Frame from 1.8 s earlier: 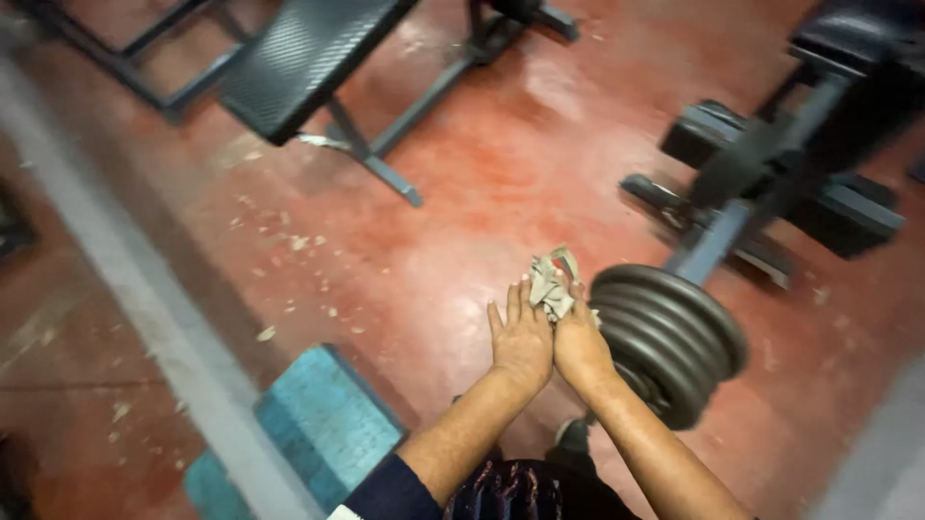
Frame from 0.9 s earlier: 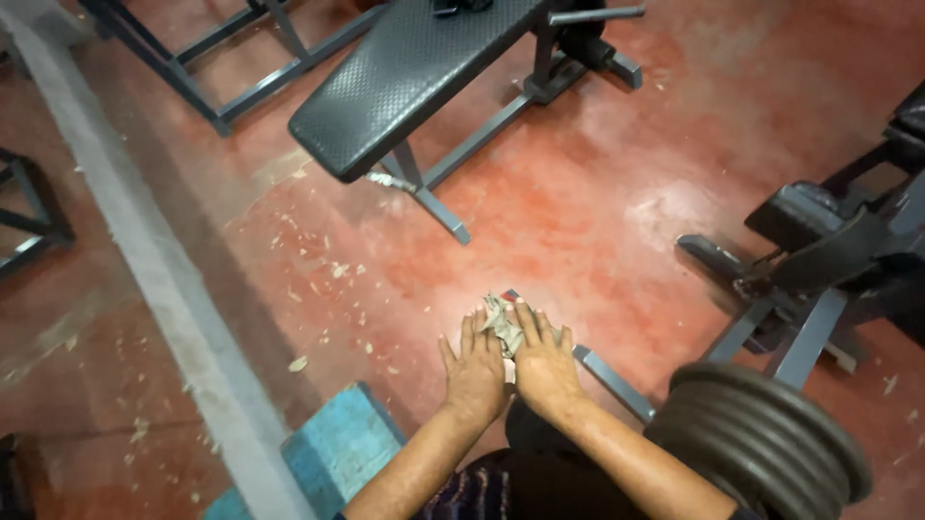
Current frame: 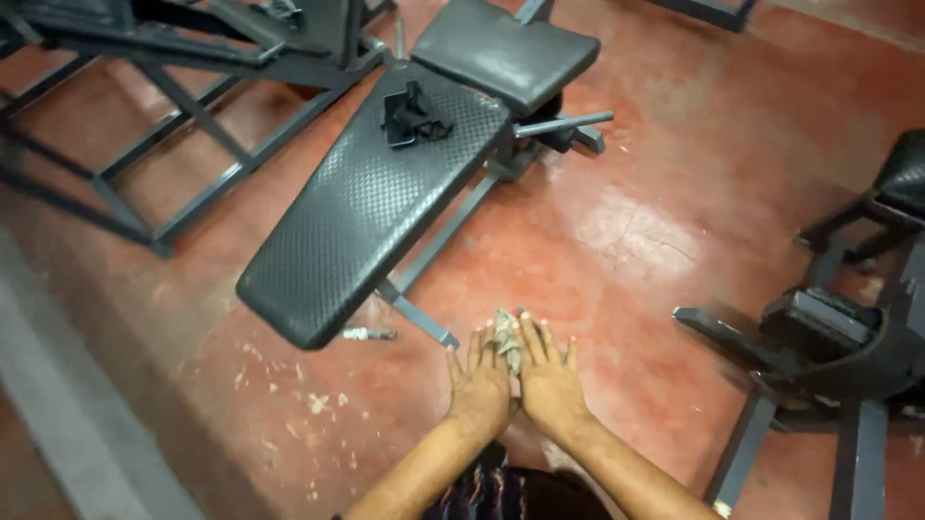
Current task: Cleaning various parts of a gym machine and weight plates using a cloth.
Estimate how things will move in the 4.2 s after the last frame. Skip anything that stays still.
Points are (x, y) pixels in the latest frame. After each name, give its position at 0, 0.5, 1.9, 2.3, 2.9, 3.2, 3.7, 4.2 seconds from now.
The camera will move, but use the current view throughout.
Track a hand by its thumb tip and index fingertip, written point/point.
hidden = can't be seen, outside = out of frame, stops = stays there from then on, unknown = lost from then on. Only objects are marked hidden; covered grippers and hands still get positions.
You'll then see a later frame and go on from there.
crumpled beige cloth with red patch: (507, 341) (517, 324) (362, 324) (307, 290) (274, 194) (264, 173) (274, 120) (273, 70)
left hand: (511, 402)/(496, 347) (510, 377)/(503, 327) (365, 377)/(351, 326) (319, 350)/(296, 293) (270, 242)/(258, 193) (257, 217)/(253, 170) (257, 161)/(258, 109) (253, 109)/(255, 58)
right hand: (522, 382)/(521, 324) (533, 363)/(530, 312) (388, 361)/(371, 311) (336, 330)/(319, 283) (291, 233)/(284, 183) (282, 212)/(283, 167) (282, 165)/(282, 118) (284, 118)/(286, 69)

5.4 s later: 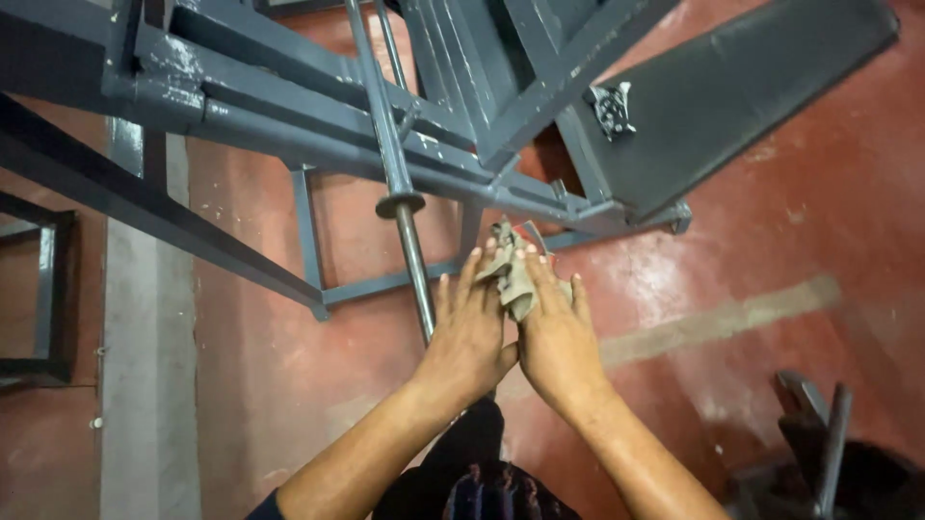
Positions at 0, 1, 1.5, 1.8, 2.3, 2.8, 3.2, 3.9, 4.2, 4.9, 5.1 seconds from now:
crumpled beige cloth with red patch: (513, 273) (505, 175) (559, 29) (574, 54) (570, 62) (585, 53) (581, 43) outside outside outside outside
left hand: (520, 346)/(502, 258) (539, 232)/(500, 167) (596, 96)/(565, 43) (576, 95)/(557, 42) (577, 93)/(551, 47) (608, 89)/(597, 41) (569, 85)/(574, 36) (560, 20)/outside outside outside (609, 1)/outside
right hand: (530, 321)/(519, 266) (543, 210)/(509, 162) (577, 62)/(564, 7) outside outside outside outside (615, 2)/outside outside outside outside

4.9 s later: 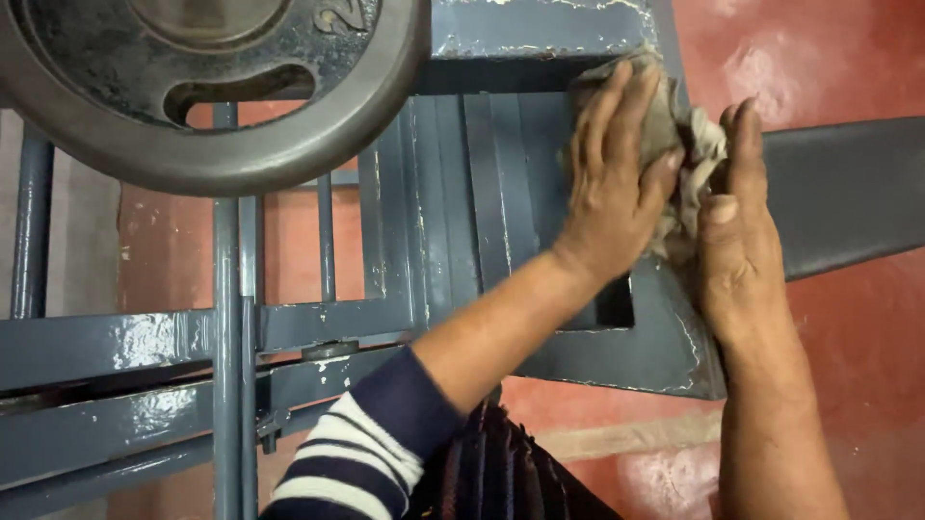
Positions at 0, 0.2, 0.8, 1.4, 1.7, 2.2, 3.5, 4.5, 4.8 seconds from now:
crumpled beige cloth with red patch: (653, 152) (659, 277) (550, 193) (564, 184) (523, 125) (566, 162) (574, 237) (558, 177) (491, 253)
left hand: (667, 177)/(642, 107) (655, 313)/(662, 252) (581, 234)/(549, 171) (604, 232)/(557, 170) (583, 131)/(581, 113) (598, 237)/(593, 159) (564, 277)/(576, 219) (531, 218)/(551, 171) (518, 289)/(507, 248)
right hand: (715, 210)/(744, 115) (754, 221)/(762, 103) (623, 302)/(648, 221) (597, 298)/(611, 233) (590, 294)/(607, 234) (596, 293)/(613, 232) (604, 288)/(626, 228) (610, 291)/(633, 234) (614, 295)/(633, 240)

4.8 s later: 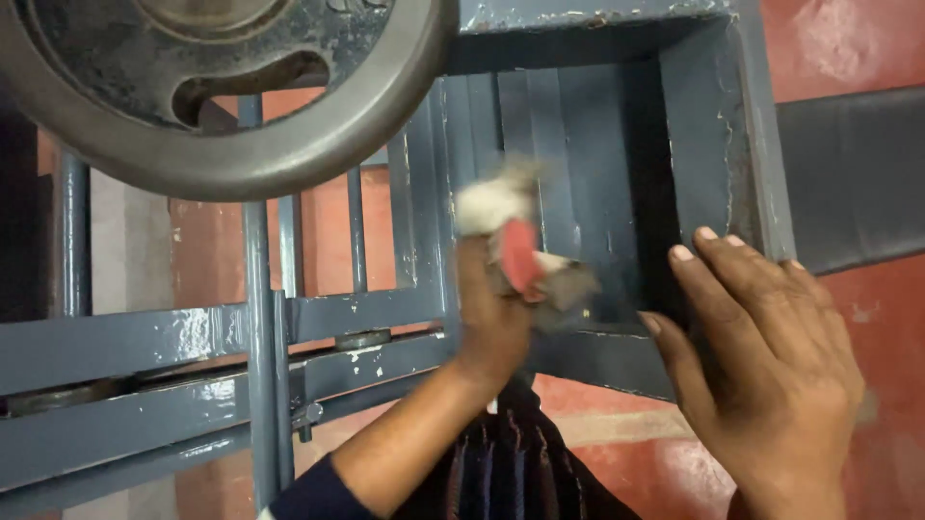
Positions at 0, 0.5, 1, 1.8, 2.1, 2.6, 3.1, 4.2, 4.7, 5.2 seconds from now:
crumpled beige cloth with red patch: (517, 243) (546, 110) (535, 119) (520, 59) (515, 38) outside outside (615, 113) (559, 185) (498, 315)
left hand: (546, 283)/(535, 238) (571, 118)/(534, 63) (582, 128)/(554, 58) (569, 61)/(567, 36) (577, 108)/(577, 100) outside outside (632, 114)/(636, 81) (561, 226)/(548, 166) (499, 343)/(486, 311)
right hand: (656, 310)/(684, 249) (640, 300)/(662, 250) (594, 331)/(607, 263) (556, 315)/(552, 252) (544, 334)/(554, 254) (541, 313)/(552, 253) (528, 331)/(555, 255) (554, 316)/(557, 270) (560, 358)/(564, 318) (563, 359)/(569, 315)

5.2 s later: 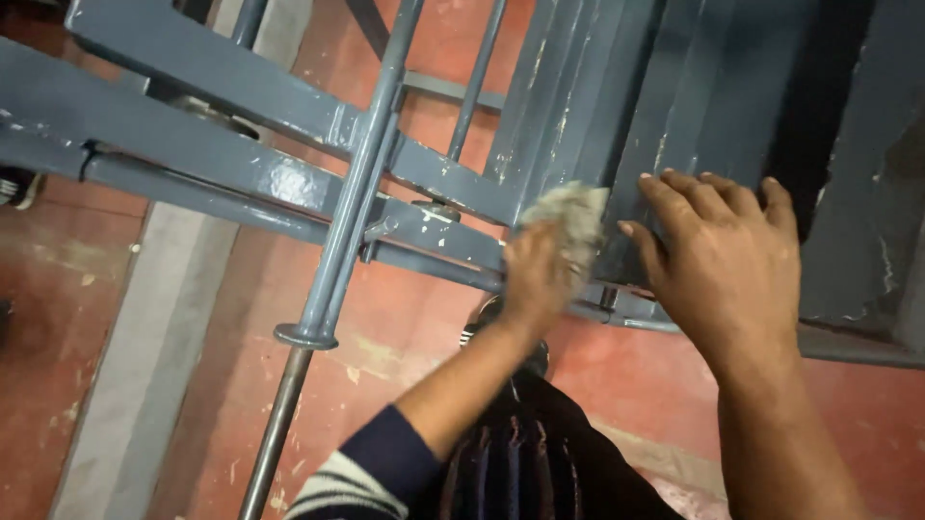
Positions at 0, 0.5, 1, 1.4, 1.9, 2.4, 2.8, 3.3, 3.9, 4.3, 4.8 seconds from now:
crumpled beige cloth with red patch: (567, 228) (590, 178) (608, 130) (603, 133) (589, 161) hidden hidden hidden (620, 178) (614, 205) (540, 152)
left hand: (558, 258)/(557, 219) (602, 201)/(603, 177) (617, 166)/(612, 127) (634, 173)/(623, 124) (636, 149)/(622, 107) (646, 134)/(638, 96) (620, 168)/(618, 133) (649, 135)/(652, 104) (628, 189)/(627, 161) (607, 208)/(602, 210) (517, 168)/(549, 178)
right hand: (632, 228)/(651, 185) (623, 241)/(640, 188) (614, 218)/(643, 168) (612, 227)/(633, 177) (598, 266)/(613, 200) (581, 256)/(591, 212) (592, 260)/(599, 216) (588, 264)/(591, 193) (624, 193)/(640, 140) (623, 193)/(643, 138) (541, 206)/(570, 149)

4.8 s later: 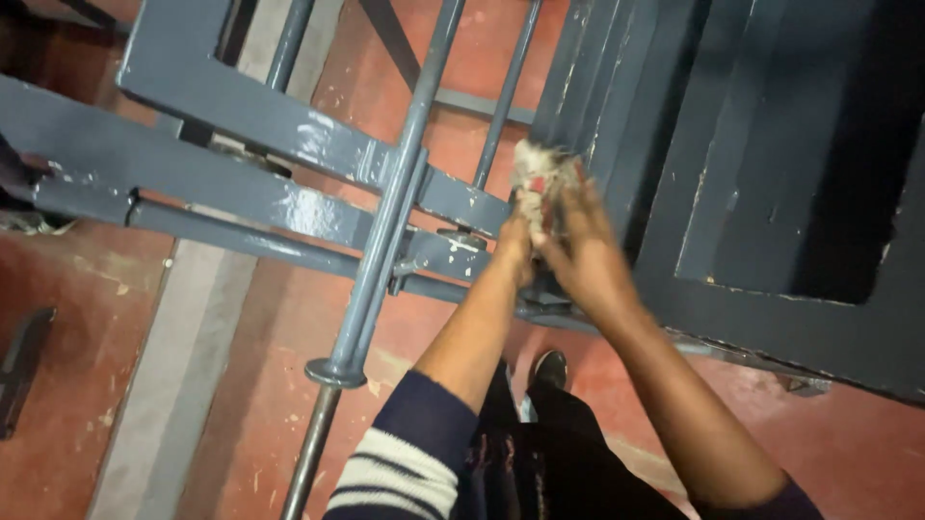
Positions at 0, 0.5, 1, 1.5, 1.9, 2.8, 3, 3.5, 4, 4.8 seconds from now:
crumpled beige cloth with red patch: (541, 181) (552, 159) (562, 140) (541, 108) (553, 130) (579, 179) (552, 213) (474, 240) (515, 248) (536, 237)
left hand: (519, 192)/(551, 201) (615, 136)/(597, 105) (529, 161)/(530, 124) (522, 136)/(527, 99) (523, 135)/(523, 108) (540, 149)/(551, 123) (543, 157)/(554, 127) (548, 121)/(556, 91) (545, 119)/(553, 87) (570, 171)/(590, 150)
right hand: (541, 238)/(568, 182) (515, 171)/(536, 137) (526, 158)/(542, 128) (545, 106)/(562, 83) (568, 89)/(587, 61) (553, 195)/(548, 159) (527, 244)/(527, 228) (465, 255)/(459, 221) (508, 270)/(522, 259) (537, 225)/(558, 209)

